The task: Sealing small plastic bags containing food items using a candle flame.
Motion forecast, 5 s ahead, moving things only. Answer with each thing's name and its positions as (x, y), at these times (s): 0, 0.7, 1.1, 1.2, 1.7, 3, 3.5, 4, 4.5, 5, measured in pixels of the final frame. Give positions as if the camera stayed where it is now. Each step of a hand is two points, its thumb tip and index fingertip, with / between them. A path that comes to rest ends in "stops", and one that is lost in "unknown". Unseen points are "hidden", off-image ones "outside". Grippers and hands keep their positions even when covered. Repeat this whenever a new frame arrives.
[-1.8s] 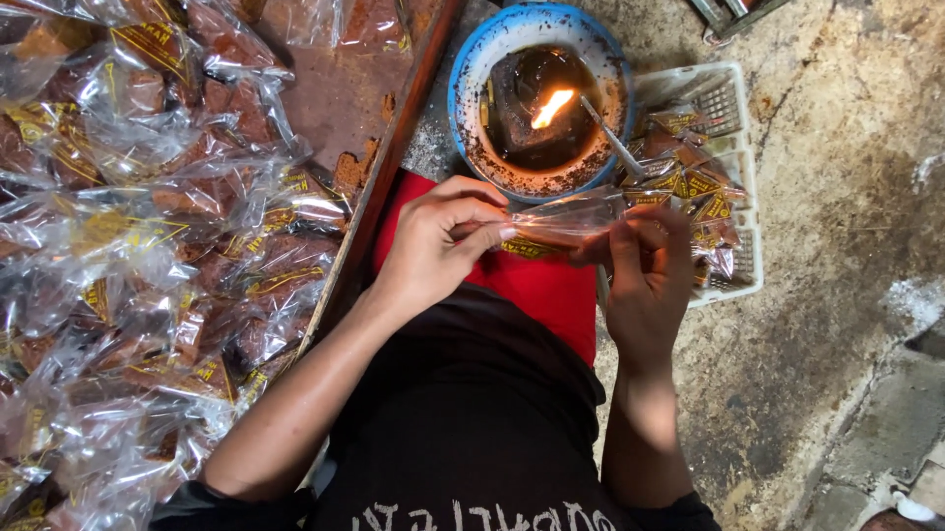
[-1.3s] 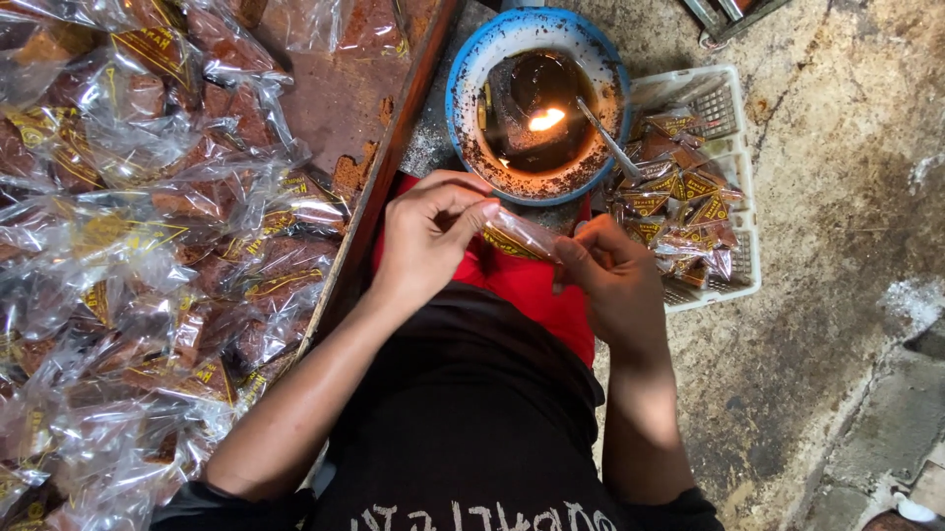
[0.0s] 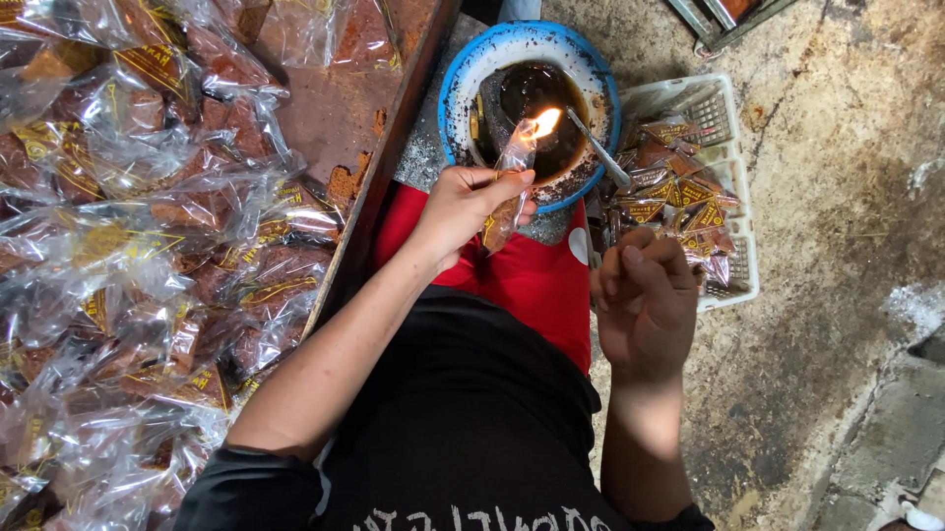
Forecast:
clear snack bag with yellow label: (506, 192) (537, 245) (515, 236) (520, 236) (536, 302) hidden hidden hidden hidden hidden
clear snack bag with yellow label: (354, 34) (354, 34) (354, 34) (354, 34) (354, 34) (537, 277) (521, 285) (549, 285) (537, 251) (531, 246)
left hand: (535, 177)/(532, 188) (549, 271)/(543, 277) (529, 281)/(531, 202) (527, 283)/(538, 200) (532, 299)/(585, 241) (534, 258)/(530, 238) (530, 273)/(525, 257) (526, 289)/(536, 229) (510, 254)/(520, 216) (511, 251)/(505, 242)
right hand: (628, 251)/(642, 278) (541, 240)/(547, 240) (530, 254)/(540, 264) (527, 250)/(542, 256) (524, 282)/(539, 267) (563, 251)/(558, 257) (550, 256)/(553, 256) (565, 246)/(574, 249) (576, 243)/(586, 239) (549, 251)/(555, 234)

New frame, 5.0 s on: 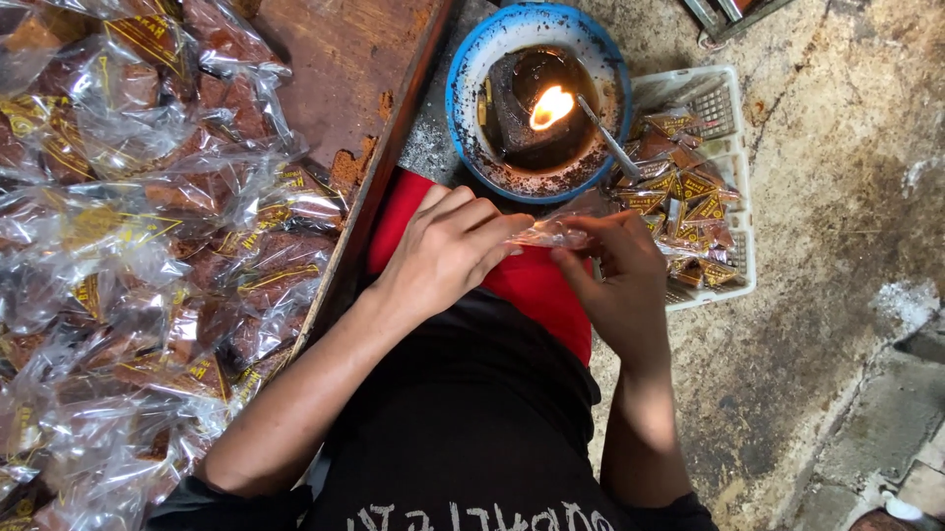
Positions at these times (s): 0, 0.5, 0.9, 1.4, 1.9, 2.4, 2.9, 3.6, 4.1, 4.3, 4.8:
clear snack bag with yellow label: (543, 236) (545, 232) (531, 223) (536, 230) (518, 179) (519, 182) (536, 203) (545, 247) (657, 230) hidden hidden
clear snack bag with yellow label: (307, 195) (307, 195) (307, 195) (307, 195) (307, 195) (307, 195) (307, 195) (307, 195) (307, 195) (318, 192) (285, 158)
left hand: (523, 242)/(517, 232) (512, 220)/(502, 218) (503, 206)/(492, 207) (512, 239)/(529, 198) (536, 171)/(538, 183) (537, 153)/(542, 174) (551, 203)/(557, 213) (533, 282)/(564, 209) (457, 208)/(478, 169) (302, 221)/(344, 169) (311, 176)/(268, 139)
right hand: (560, 242)/(567, 225) (605, 221)/(622, 229) (561, 228)/(575, 229) (574, 230)/(589, 232) (681, 231)/(696, 230) (660, 238)/(668, 234) (600, 234)/(598, 218) (551, 247)/(573, 240) (626, 251)/(643, 240) (671, 246)/(717, 230) (661, 243)/(677, 231)

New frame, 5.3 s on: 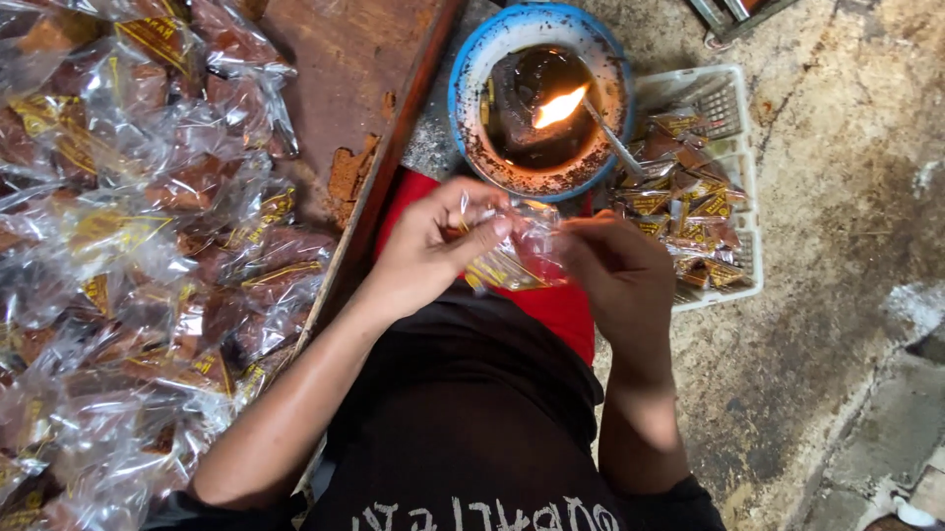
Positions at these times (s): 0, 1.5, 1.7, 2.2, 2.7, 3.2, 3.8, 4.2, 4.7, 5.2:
clear snack bag with yellow label: (509, 251) (546, 246) (547, 235) (536, 243) (530, 227) (540, 227) (527, 194) (526, 193) (551, 248) (528, 240)
left hand: (508, 226)/(505, 193) (512, 245)/(513, 249) (509, 245)/(510, 242) (501, 225)/(493, 225) (489, 207)/(480, 209) (535, 250)/(536, 199) (545, 188)/(548, 200) (543, 184)/(546, 198) (557, 278)/(567, 229) (513, 282)/(550, 202)
right hand: (554, 246)/(571, 215) (605, 226)/(630, 201) (595, 231)/(583, 237) (600, 232)/(614, 252) (587, 225)/(588, 230) (572, 225)/(590, 225) (670, 230)/(683, 224) (658, 233)/(672, 226) (568, 244)/(579, 250) (530, 268)/(564, 236)

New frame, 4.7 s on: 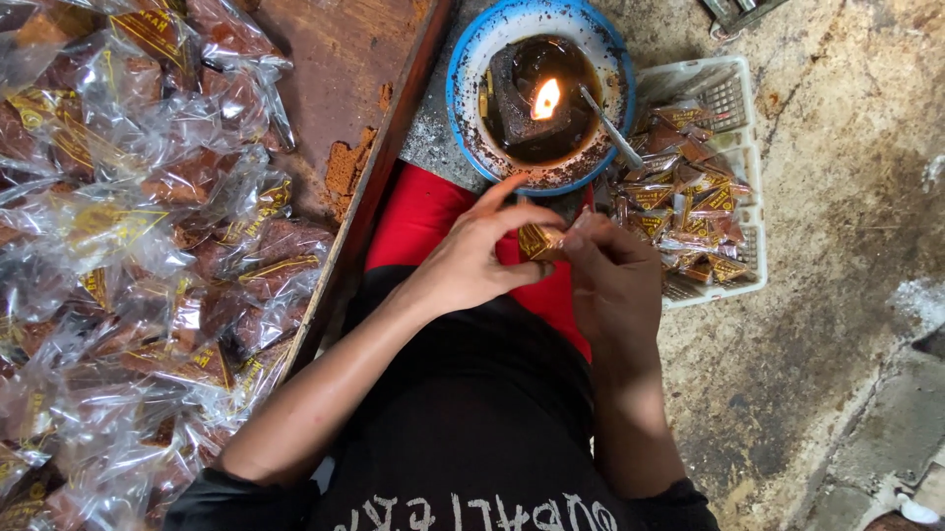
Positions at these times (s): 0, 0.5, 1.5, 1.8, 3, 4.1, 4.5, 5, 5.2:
clear snack bag with yellow label: (543, 240) (519, 232) hidden hidden hidden hidden hidden hidden hidden
clear snack bag with yellow label: hidden hidden (364, 141) (488, 261) (515, 268) (533, 243) (523, 239) (510, 230) (502, 235)
left hand: (549, 271)/(559, 221) (505, 275)/(540, 194) (334, 176)/(355, 164) (503, 254)/(496, 174) (490, 240)/(498, 240) (503, 243)/(495, 246) (490, 222)/(481, 224) (481, 206)/(469, 210) (476, 198)/(463, 206)
right hand: (560, 237)/(571, 242) (522, 261)/(556, 229) (518, 268)/(559, 217) (510, 267)/(519, 293) (564, 265)/(588, 252) (539, 255)/(558, 226) (589, 227)/(602, 239) (556, 227)/(567, 231) (556, 232)/(563, 250)

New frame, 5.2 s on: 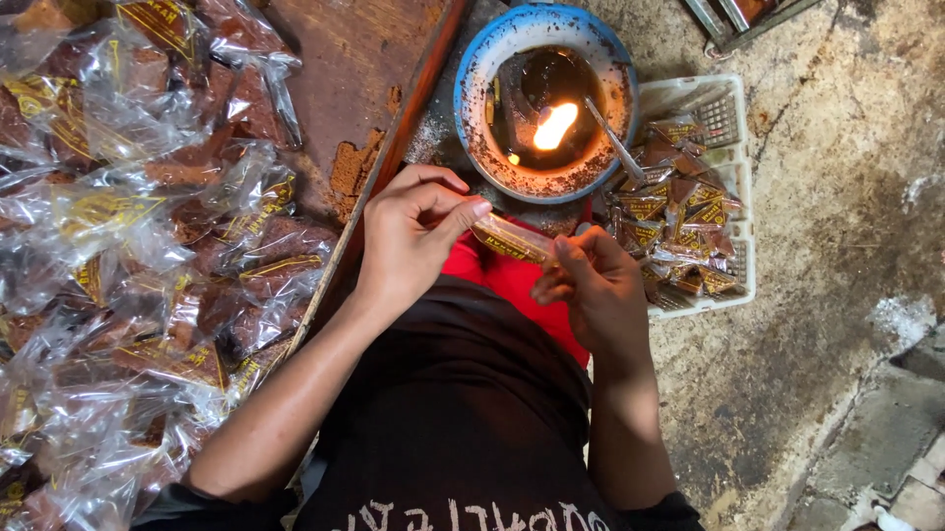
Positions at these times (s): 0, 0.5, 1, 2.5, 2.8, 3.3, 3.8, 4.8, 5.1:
clear snack bag with yellow label: (511, 240) (527, 248) (534, 264) (558, 221) (540, 250) (520, 235) (693, 249) hidden hidden
left hand: (488, 203)/(474, 210) (531, 254)/(530, 215) (545, 277)/(541, 284) (564, 242)/(553, 255) (549, 284)/(553, 238) (519, 277)/(544, 200) (440, 181)/(438, 121) (219, 217)/(162, 183) (230, 178)/(206, 165)
right hand: (563, 240)/(569, 258) (560, 243)/(579, 234) (518, 347)/(531, 251) (583, 244)/(593, 223) (556, 246)/(565, 261) (530, 258)/(557, 244) (657, 241)/(678, 243) (652, 244)/(659, 246) (646, 241)/(654, 242)

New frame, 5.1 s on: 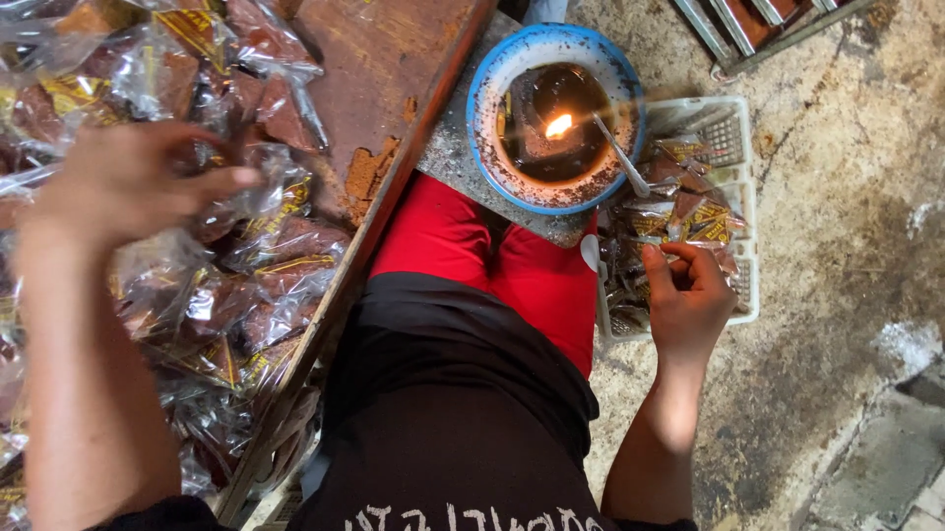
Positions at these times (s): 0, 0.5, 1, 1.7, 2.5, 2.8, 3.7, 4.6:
clear snack bag with yellow label: (207, 165) (211, 139) (87, 95) (451, 262) (463, 327) (471, 333) (490, 340) (498, 291)
left hand: (252, 174)/(228, 161) (238, 155)/(235, 80) (90, 48)/(59, 35) (521, 294)/(557, 242) (516, 313)/(531, 253) (520, 273)/(531, 213) (522, 292)/(540, 262) (530, 299)/(538, 238)
right hand: (650, 251)/(659, 252) (638, 257)/(647, 256) (619, 258)/(630, 253) (536, 281)/(562, 224) (525, 291)/(542, 246) (521, 312)/(544, 247) (552, 272)/(549, 276) (510, 297)/(536, 300)

